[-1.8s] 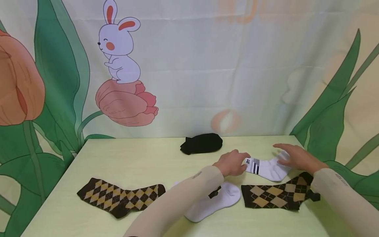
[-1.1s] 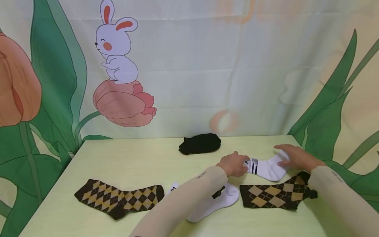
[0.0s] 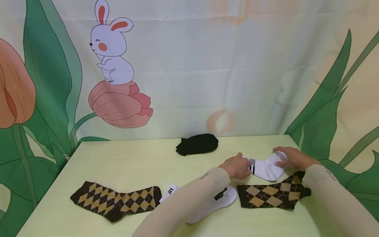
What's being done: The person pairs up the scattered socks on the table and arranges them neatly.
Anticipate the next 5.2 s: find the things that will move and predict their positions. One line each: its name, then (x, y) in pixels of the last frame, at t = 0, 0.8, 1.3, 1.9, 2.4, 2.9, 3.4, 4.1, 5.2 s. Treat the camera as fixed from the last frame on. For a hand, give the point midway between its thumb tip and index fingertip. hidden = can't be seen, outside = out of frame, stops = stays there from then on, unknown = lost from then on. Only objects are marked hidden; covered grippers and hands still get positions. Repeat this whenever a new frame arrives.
white sock with black stripes: (266, 169) (266, 169) (266, 169) (267, 170) (266, 169) (264, 167) (263, 166) (260, 164) (255, 166)
left hand: (238, 165) (238, 166) (236, 164) (235, 160) (235, 159) (232, 158) (231, 157) (227, 156) (223, 157)

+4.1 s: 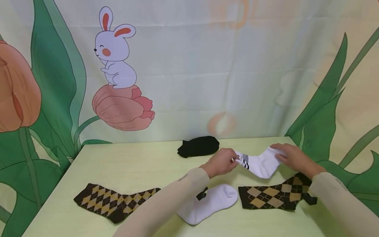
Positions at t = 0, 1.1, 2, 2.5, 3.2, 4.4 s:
white sock with black stripes: (261, 165) (256, 167) (253, 169) (250, 170) (243, 170) (231, 175)
left hand: (228, 157) (224, 159) (220, 160) (217, 161) (211, 162) (200, 166)
right hand: (260, 148) (256, 150) (254, 151) (251, 151) (246, 152) (237, 154)

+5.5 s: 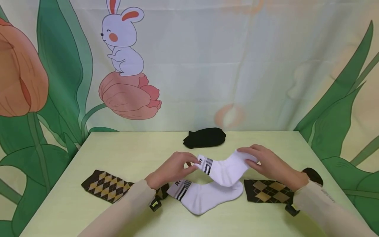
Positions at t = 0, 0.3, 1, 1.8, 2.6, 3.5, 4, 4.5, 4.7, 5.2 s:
white sock with black stripes: (224, 172) (221, 173) (211, 179) (206, 186) (204, 190) (203, 192) stops
left hand: (194, 161) (190, 163) (181, 166) (175, 171) (173, 175) (172, 178) stops
right hand: (232, 152) (228, 154) (220, 159) (215, 164) (213, 168) (213, 172) (213, 174) stops

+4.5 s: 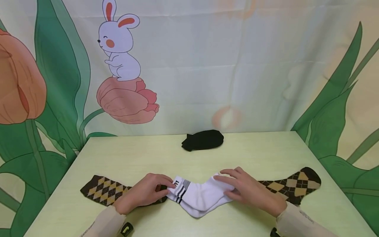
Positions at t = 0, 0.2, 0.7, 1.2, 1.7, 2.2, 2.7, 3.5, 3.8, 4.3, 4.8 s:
left hand: (170, 182) (170, 182) (170, 182) (170, 182) (170, 182) (170, 182) (170, 182) (172, 181) (174, 183) (176, 187) (173, 189)
right hand: (212, 177) (212, 178) (213, 176) (216, 176) (216, 175) (219, 173) (220, 174) (216, 174) (212, 177) (211, 184) (213, 188)

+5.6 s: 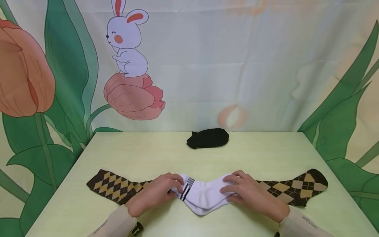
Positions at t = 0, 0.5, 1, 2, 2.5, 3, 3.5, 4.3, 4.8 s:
white sock with black stripes: (205, 194) (206, 193) (206, 190) (205, 177) (205, 168) (205, 163) (206, 156) stops
white sock with black stripes: (203, 211) (203, 211) (203, 207) (202, 191) (203, 183) (203, 176) (205, 169) (205, 165) (204, 165)
left hand: (176, 185) (176, 185) (176, 181) (178, 170) (179, 163) (180, 159) (181, 156) stops
right hand: (216, 187) (216, 188) (216, 185) (215, 173) (215, 166) (215, 160) (215, 155) (215, 152) (215, 152)

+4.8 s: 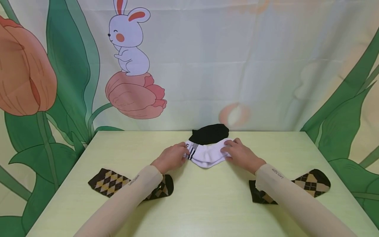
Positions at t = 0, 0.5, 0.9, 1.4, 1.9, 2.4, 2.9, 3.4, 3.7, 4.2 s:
left hand: (183, 153) (183, 153) (183, 154) (184, 150) (178, 150) (167, 150) (152, 151) (138, 154) (132, 156) (126, 161)
right hand: (216, 151) (217, 151) (217, 151) (215, 150) (208, 151) (200, 152) (194, 155) (186, 158) (182, 160) (174, 164)

